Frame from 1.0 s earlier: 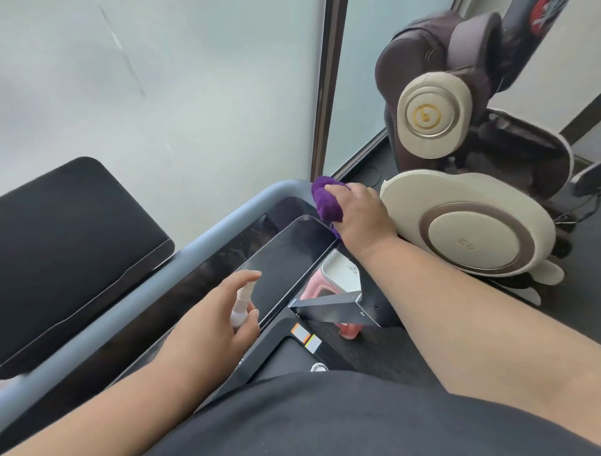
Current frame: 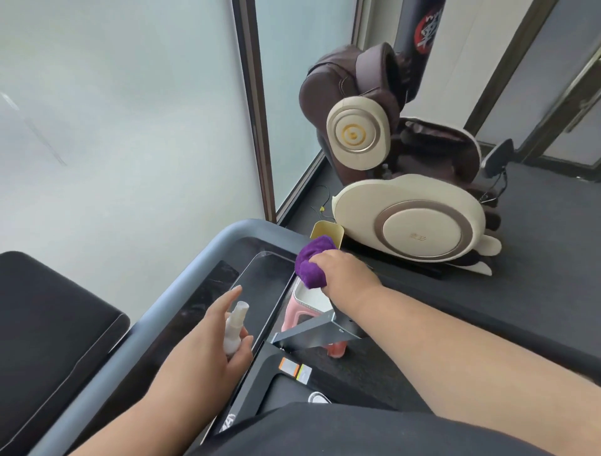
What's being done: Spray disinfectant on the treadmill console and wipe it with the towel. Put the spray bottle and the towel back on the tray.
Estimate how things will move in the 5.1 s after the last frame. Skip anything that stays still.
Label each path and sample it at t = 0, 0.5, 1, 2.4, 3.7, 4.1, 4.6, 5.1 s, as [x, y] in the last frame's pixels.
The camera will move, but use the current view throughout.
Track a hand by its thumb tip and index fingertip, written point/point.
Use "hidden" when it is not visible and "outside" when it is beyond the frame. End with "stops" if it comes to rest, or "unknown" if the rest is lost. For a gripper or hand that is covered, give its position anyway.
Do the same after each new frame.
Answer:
purple towel: [312, 261] [374, 360] [555, 440] outside [595, 206] [500, 179] [436, 192] [360, 226]
small spray bottle with blue label: [232, 338] [321, 373] [448, 431] outside [572, 207] [491, 188] [438, 204] [351, 242]
left hand: [251, 340]/[242, 290] [369, 349]/[351, 313] [532, 420]/[491, 412] outside [586, 203]/[577, 192] [493, 181]/[490, 172] [437, 198]/[429, 193] [356, 241]/[344, 239]
right hand: [322, 282]/[312, 267] [353, 342]/[360, 310] [542, 434]/[545, 355] outside [599, 202]/[596, 194] [500, 178]/[501, 170] [434, 191]/[434, 185] [359, 221]/[354, 219]

